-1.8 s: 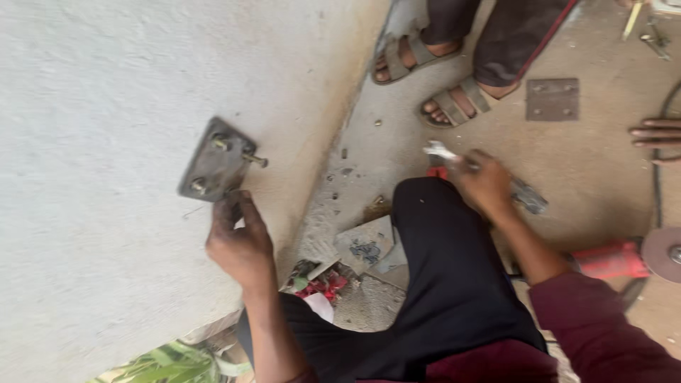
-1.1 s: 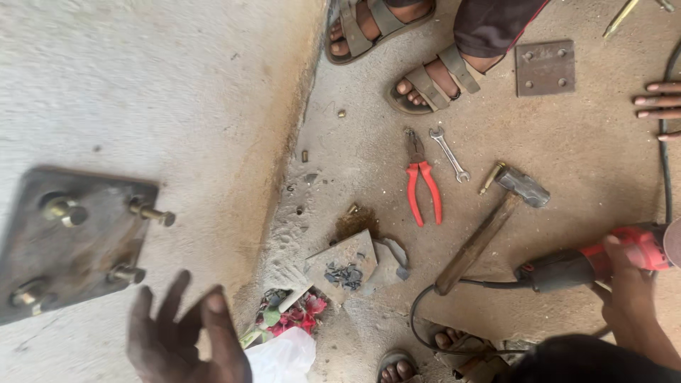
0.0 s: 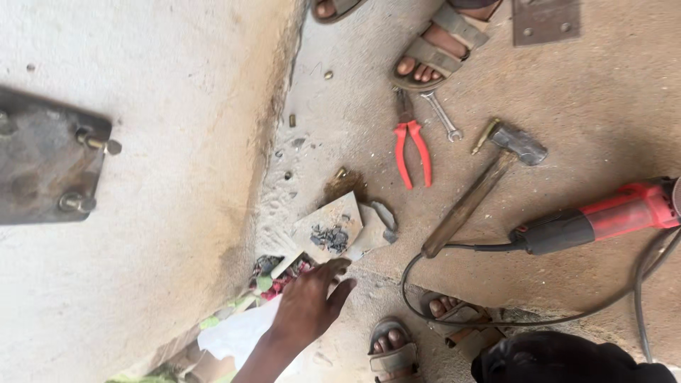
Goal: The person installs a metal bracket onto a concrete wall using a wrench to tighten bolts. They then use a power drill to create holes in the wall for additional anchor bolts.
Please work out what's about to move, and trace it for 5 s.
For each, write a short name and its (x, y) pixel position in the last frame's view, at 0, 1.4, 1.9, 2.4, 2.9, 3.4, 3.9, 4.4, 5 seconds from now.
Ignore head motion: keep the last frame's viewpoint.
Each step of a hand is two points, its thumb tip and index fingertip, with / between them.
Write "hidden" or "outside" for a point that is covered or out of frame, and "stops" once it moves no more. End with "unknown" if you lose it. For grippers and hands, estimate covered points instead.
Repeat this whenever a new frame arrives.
brass anchor bolt: (484, 135) (465, 187) (472, 197) (477, 224) (478, 245) (466, 245) (471, 255) (464, 235) (457, 237)
left hand: (354, 279)/(351, 259) (466, 191)/(459, 179) (475, 200)/(472, 190) (472, 239)/(473, 219) (460, 253)/(467, 235) (461, 261)/(459, 241) (464, 273)/(459, 250) (461, 252)/(455, 234) (459, 249)/(454, 243)
right hand: (664, 281)/(661, 275) (541, 258)/(549, 247) (499, 197)/(524, 203) (499, 242)/(507, 224) (523, 260)/(499, 254) (503, 261)/(479, 259) (496, 268)/(480, 255) (486, 263)/(467, 256) (489, 254)/(476, 245)

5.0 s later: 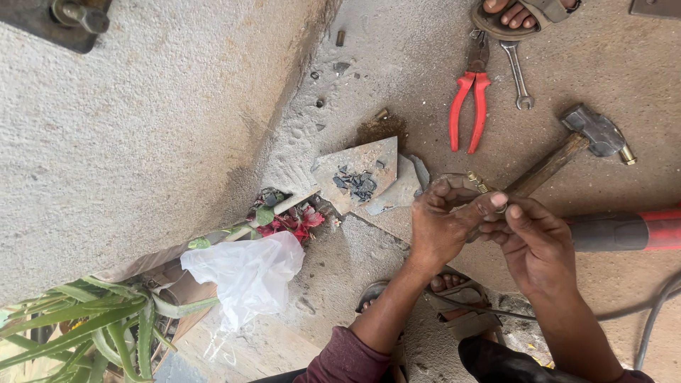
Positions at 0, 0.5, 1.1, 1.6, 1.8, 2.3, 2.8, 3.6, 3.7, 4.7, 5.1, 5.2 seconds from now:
brass anchor bolt: (484, 189) (484, 189) (490, 196) (466, 182) (456, 169) (499, 78) (526, 124) stops
brass anchor bolt: (626, 154) (626, 154) (626, 154) (626, 154) (626, 154) (626, 154) (502, 192) (380, 242) (379, 242) (397, 245) stops
left hand: (493, 200)/(485, 194) (495, 205)/(479, 192) (469, 187)/(474, 178) (448, 166)/(452, 163) (444, 144)/(447, 142) (487, 86)/(470, 76) (452, 205)/(450, 190) (389, 229)/(393, 228) (384, 237)/(388, 220) (388, 248)/(382, 247) (384, 249)/(383, 252) (380, 242)/(379, 255)
right hand: (519, 209)/(505, 199) (509, 209)/(488, 206) (517, 211)/(517, 205) (499, 194)/(487, 185) (491, 170)/(472, 175) (592, 72)/(614, 45) (516, 217)/(505, 215) (424, 248)/(425, 237) (423, 249)/(424, 240) (414, 258)/(411, 250) (410, 261)/(409, 257) (411, 263)/(409, 259)

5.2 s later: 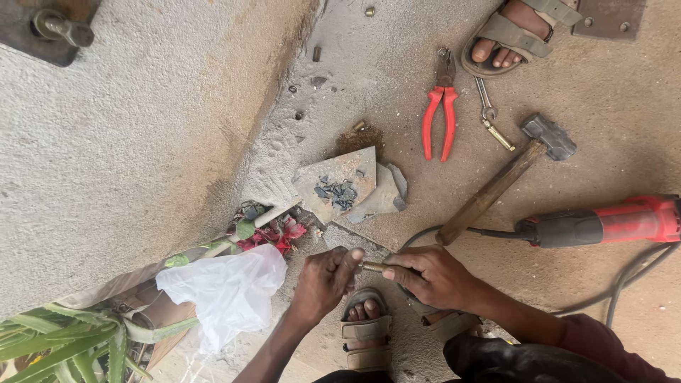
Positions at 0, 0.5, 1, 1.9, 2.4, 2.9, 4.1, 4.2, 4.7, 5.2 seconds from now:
brass anchor bolt: (373, 266) (344, 280) (340, 285) (349, 285) (330, 294) (335, 291) (332, 292) (331, 295) (319, 307) (321, 299)
left hand: (357, 255)/(357, 268) (363, 264)/(363, 268) (361, 272)/(367, 267) (359, 263)/(363, 268) (358, 276)/(365, 270) (363, 267)/(365, 272) (359, 266)/(363, 273) (356, 271)/(361, 267) (352, 283)/(359, 268) (335, 257)/(347, 244)
right hand: (389, 276)/(387, 271) (402, 277)/(399, 274) (400, 278)/(397, 270) (401, 279)/(399, 269) (400, 281)/(398, 270) (400, 282)/(398, 271) (397, 280)/(396, 270) stops

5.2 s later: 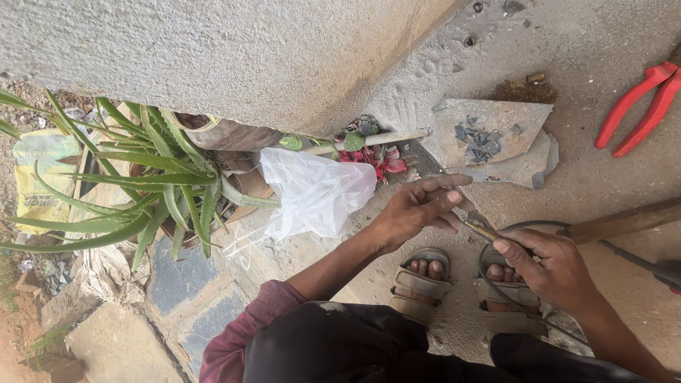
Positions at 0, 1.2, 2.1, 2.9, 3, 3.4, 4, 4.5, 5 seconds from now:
left hand: (455, 198)/(465, 190) (469, 212)/(475, 205) (460, 224)/(471, 211) (463, 218)/(470, 207) (457, 228)/(471, 215) (460, 226)/(469, 213) (453, 229)/(463, 213) (456, 246)/(466, 206) (457, 245)/(465, 226)
right hand: (499, 246)/(496, 239) (505, 237)/(509, 228) (499, 244)/(492, 242) (495, 244)/(489, 245) (496, 241)/(490, 242) (491, 244)/(488, 236) (486, 248)/(482, 241) (491, 245)/(493, 231) (497, 246)/(502, 233)

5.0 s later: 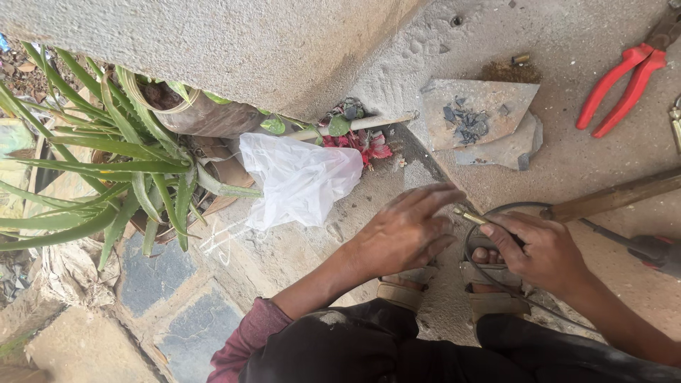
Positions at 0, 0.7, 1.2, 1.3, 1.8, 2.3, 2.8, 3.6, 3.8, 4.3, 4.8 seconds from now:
brass anchor bolt: (471, 217) (471, 218) (467, 224) (466, 226) (466, 227) (462, 225) (468, 225) (477, 188) (478, 190) (470, 187) (469, 188)
left hand: (448, 233)/(456, 213) (448, 230)/(454, 201) (450, 234)/(455, 206) (451, 229)/(455, 208) (445, 222)/(452, 202) (441, 231)/(453, 202) (447, 228)/(456, 215) (449, 180)/(461, 180) stops
right hand: (486, 233)/(490, 220) (484, 237)/(486, 224) (481, 240)/(481, 227) (480, 241)/(480, 228) (478, 241)/(476, 231) (476, 238)/(473, 231) (481, 236)/(475, 236) (502, 193)/(501, 205) (493, 208)/(502, 196) (491, 198)/(487, 210) (488, 199)/(480, 215)

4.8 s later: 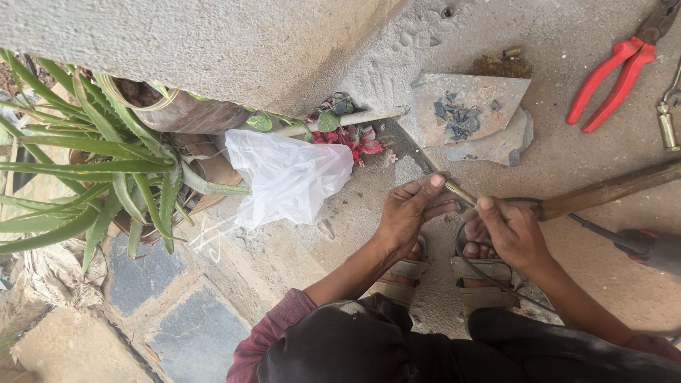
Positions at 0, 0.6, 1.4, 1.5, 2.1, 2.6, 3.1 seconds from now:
brass anchor bolt: (460, 193) (462, 196) (463, 204) (457, 200) (443, 198) (446, 208) (401, 187)
wooden-handled hammer: (612, 190) (612, 190) (612, 190) (612, 190) (612, 190) (612, 190) (639, 186)
left hand: (437, 180)/(449, 184) (439, 185)/(450, 184) (438, 188)/(446, 188) (437, 188)/(445, 189) (427, 185)/(433, 187) (430, 191)/(436, 192) (400, 165)/(405, 159)
right hand: (479, 204)/(471, 218) (481, 210)/(475, 218) (472, 219)/(473, 219) (478, 210)/(468, 226) (471, 200)/(455, 227) (471, 213)/(458, 230) (666, 176)/outside

